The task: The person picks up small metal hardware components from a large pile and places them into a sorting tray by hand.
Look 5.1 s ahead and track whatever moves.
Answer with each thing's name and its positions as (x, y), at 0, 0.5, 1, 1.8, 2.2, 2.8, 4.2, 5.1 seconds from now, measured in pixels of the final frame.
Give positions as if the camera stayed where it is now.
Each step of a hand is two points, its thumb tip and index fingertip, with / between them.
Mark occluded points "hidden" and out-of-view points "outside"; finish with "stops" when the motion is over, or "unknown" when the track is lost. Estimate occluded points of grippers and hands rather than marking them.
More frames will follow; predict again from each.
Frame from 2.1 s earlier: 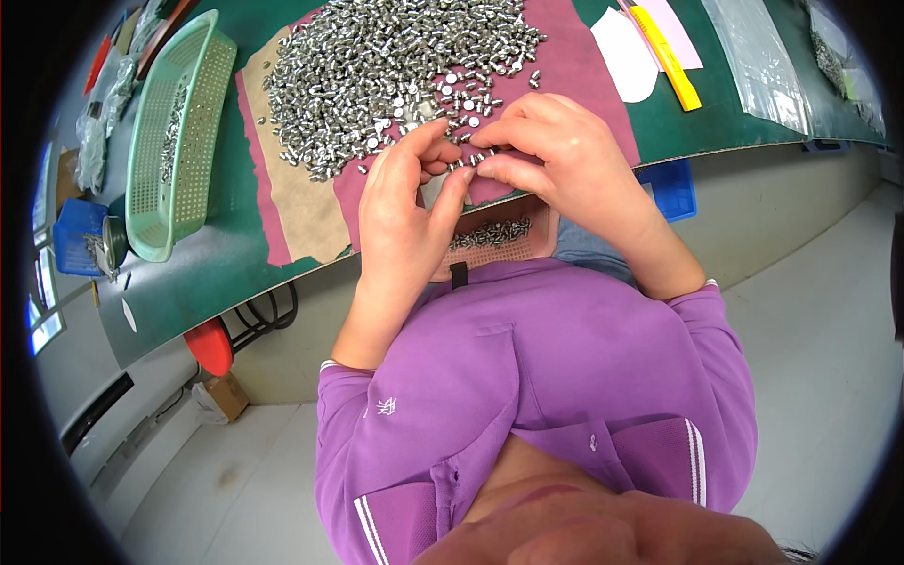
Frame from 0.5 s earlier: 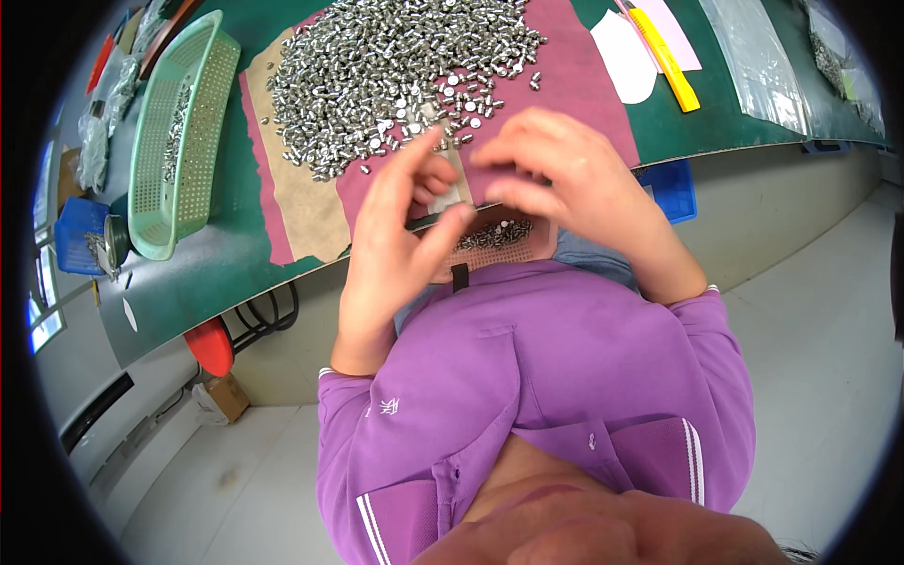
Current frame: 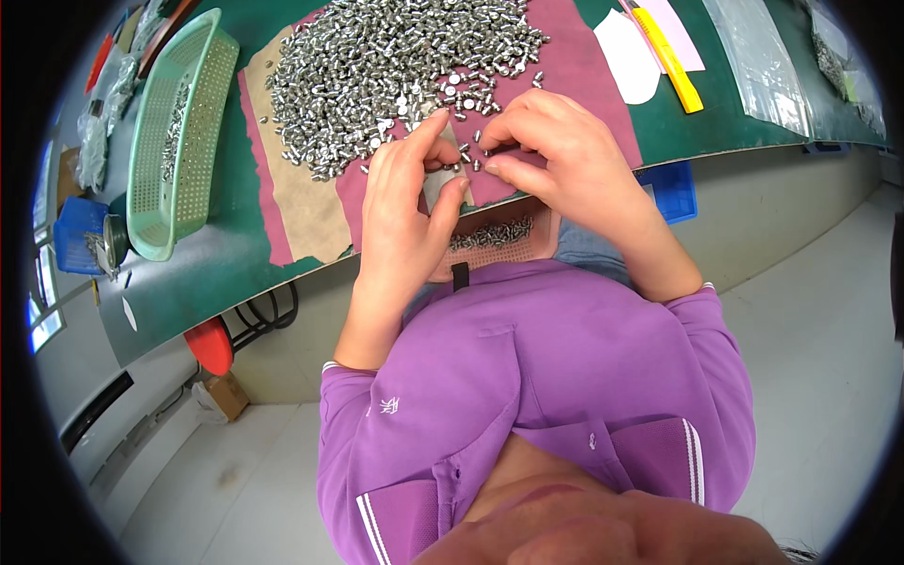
bunch of small silver metal parts: (468, 160) (464, 168) (470, 167) (468, 169) (472, 166) (471, 167) (458, 186) hidden
left hand: (454, 179)/(448, 110) (458, 178)/(450, 108) (447, 179)/(442, 116) (455, 183)/(442, 164) (460, 184)/(445, 163) (441, 182)/(445, 168) (423, 185)/(412, 156) (447, 175)/(437, 112)
right hand: (494, 164)/(492, 143) (489, 172)/(487, 155) (491, 172)/(491, 153) (484, 179)/(483, 154) (497, 170)/(495, 149) (496, 171)/(492, 148) (469, 202)/(462, 175) (487, 164)/(487, 146)

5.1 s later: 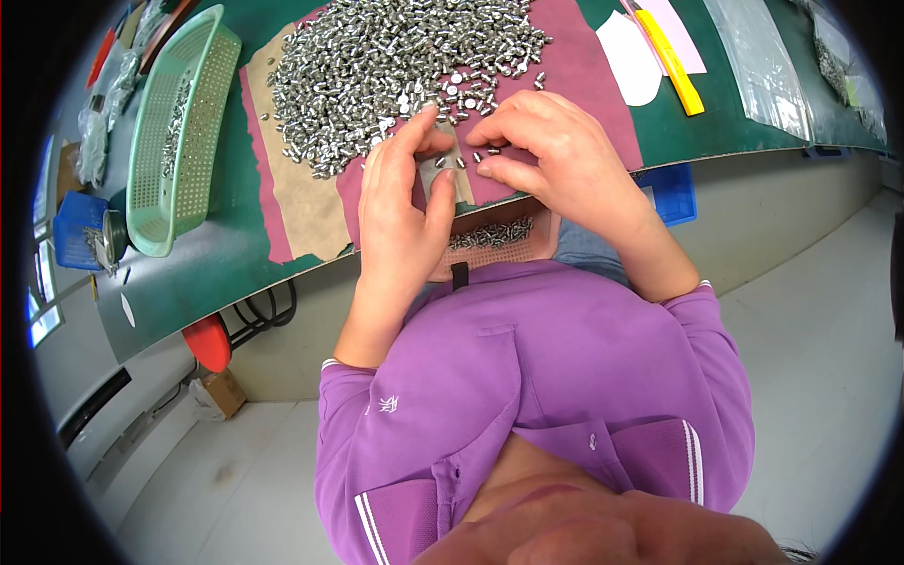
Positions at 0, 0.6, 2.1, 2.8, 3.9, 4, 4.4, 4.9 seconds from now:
bunch of small silver metal parts: (469, 158) (469, 160) (470, 164) (466, 171) (473, 169) (473, 169) (471, 198) hidden
left hand: (448, 175)/(439, 112) (446, 179)/(427, 112) (461, 173)/(434, 111) (462, 184)/(436, 107) (444, 187)/(423, 104) (444, 187)/(424, 104) (461, 215)/(461, 132) (451, 153)/(430, 76)
right hand: (488, 164)/(488, 146) (501, 158)/(500, 147) (485, 168)/(488, 153) (488, 180)/(486, 163) (493, 176)/(491, 155) (498, 177)/(492, 149) (492, 203)/(486, 176) (470, 142)/(461, 104)

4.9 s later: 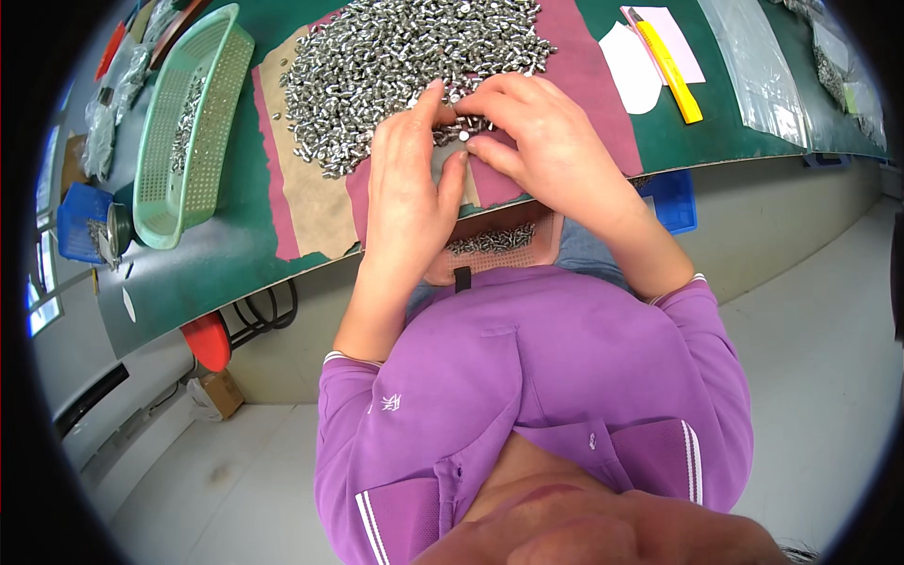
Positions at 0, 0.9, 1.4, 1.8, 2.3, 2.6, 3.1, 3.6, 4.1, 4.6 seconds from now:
bunch of small silver metal parts: (459, 130) (471, 175) (470, 171) (472, 172) (469, 173) (469, 173) (467, 172) (471, 172) (474, 171) (474, 181)
left hand: (457, 157)/(439, 81) (457, 182)/(461, 117) (457, 182)/(456, 113) (454, 183)/(447, 117) (451, 186)/(446, 117) (463, 188)/(452, 115) (467, 189)/(452, 116) (451, 188)/(446, 119) (434, 180)/(425, 122) (461, 187)/(447, 121)
right hand: (476, 146)/(468, 109) (492, 173)/(494, 156) (491, 178)/(493, 158) (510, 161)/(519, 146) (500, 173)/(509, 153) (502, 153)/(514, 131) (507, 159)/(511, 140) (506, 177)/(510, 148) (499, 177)/(494, 157) (487, 187)/(491, 169)

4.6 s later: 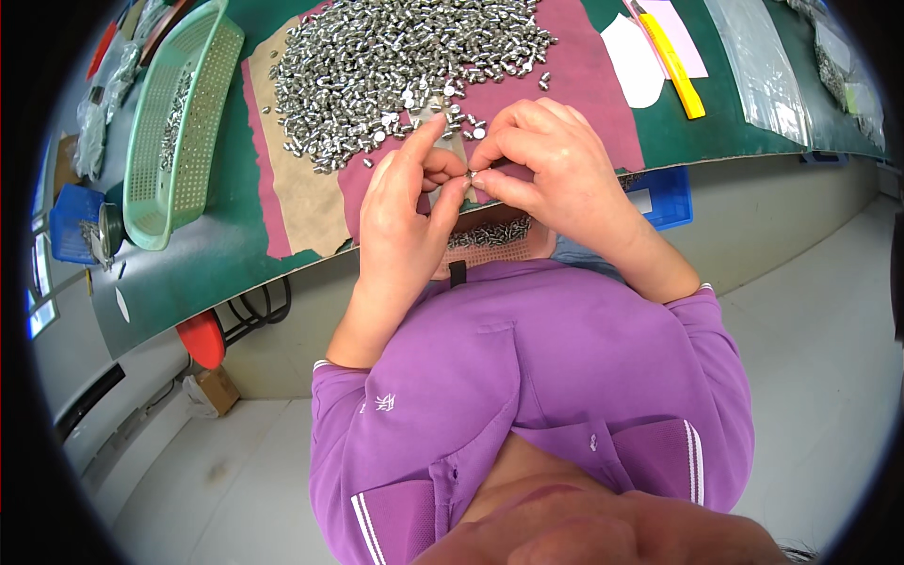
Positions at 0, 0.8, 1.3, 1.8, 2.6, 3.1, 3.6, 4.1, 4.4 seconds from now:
bunch of small silver metal parts: hidden hidden hidden (457, 141) (472, 162) (464, 165) (471, 173) (467, 175) hidden
left hand: (456, 182)/(443, 114) (423, 186)/(399, 114) (456, 192)/(440, 115) (445, 165)/(426, 91) (452, 183)/(431, 110) (462, 180)/(442, 101) (460, 180)/(441, 106) (453, 187)/(441, 107) (462, 210)/(455, 123)
right hand: (484, 182)/(488, 164) (502, 171)/(500, 154) (489, 187)/(488, 164) (486, 151)/(484, 131) (498, 172)/(500, 149) (483, 176)/(483, 154) (485, 174)/(487, 157) (481, 186)/(483, 163) (502, 197)/(497, 164)

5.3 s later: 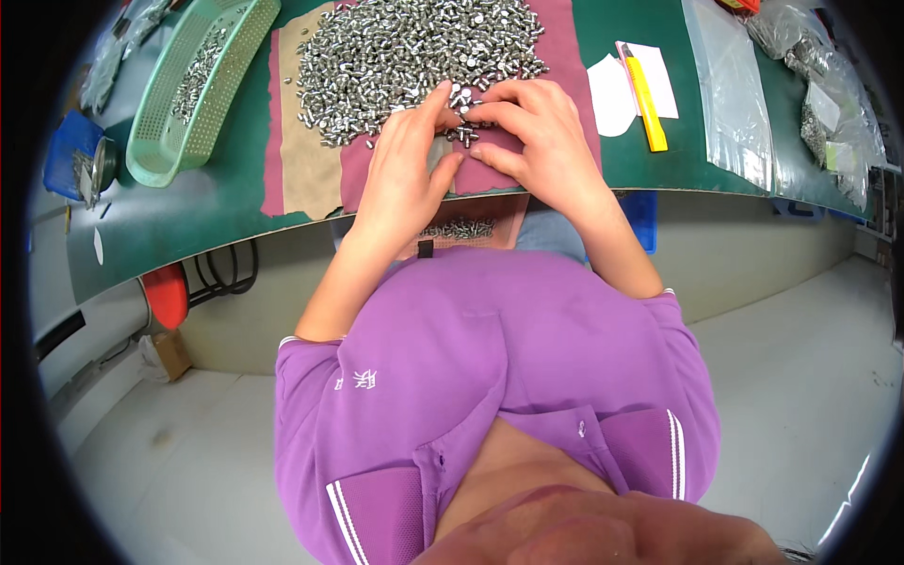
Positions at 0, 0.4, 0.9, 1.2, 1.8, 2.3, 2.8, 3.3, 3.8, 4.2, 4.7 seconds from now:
bunch of small silver metal parts: (462, 134) (462, 138) (465, 150) (460, 151) (459, 150) (456, 161) (453, 171) hidden hidden hidden hidden
bunch of small silver metal parts: hidden hidden hidden hidden hidden hidden hidden (455, 133) (457, 147) (468, 155) (463, 157)
left hand: (453, 158)/(449, 83) (451, 149)/(459, 85) (451, 157)/(462, 96) (446, 163)/(450, 98) (441, 163)/(442, 96) (444, 168)/(438, 100) (445, 182)/(444, 108) (445, 149)/(461, 86) (442, 156)/(451, 92) (454, 157)/(465, 103) (445, 163)/(448, 102)
right hand: (478, 151)/(476, 114) (471, 150)/(480, 131) (476, 159)/(484, 143) (472, 163)/(477, 146) (472, 160)/(474, 143) (467, 168)/(472, 151) (466, 181)/(473, 166) (469, 145)/(476, 126) (471, 157)/(471, 141) (485, 156)/(491, 141) (470, 170)/(477, 152)

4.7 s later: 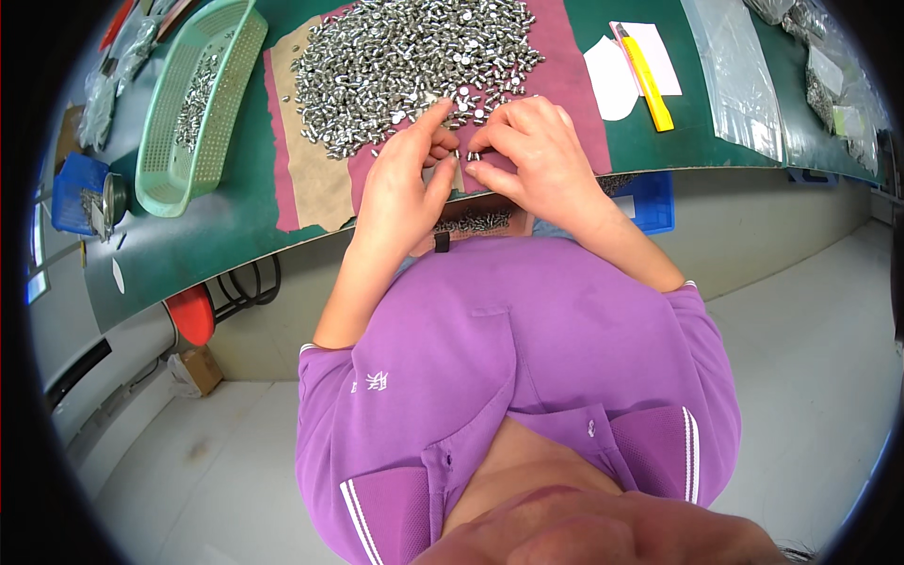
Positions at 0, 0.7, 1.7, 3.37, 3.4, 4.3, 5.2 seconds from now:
left hand: (451, 163)/(447, 103) (455, 171)/(450, 112) (452, 183)/(451, 114) (453, 167)/(454, 105) (453, 168)/(454, 105) (440, 167)/(442, 105) (454, 172)/(454, 112)

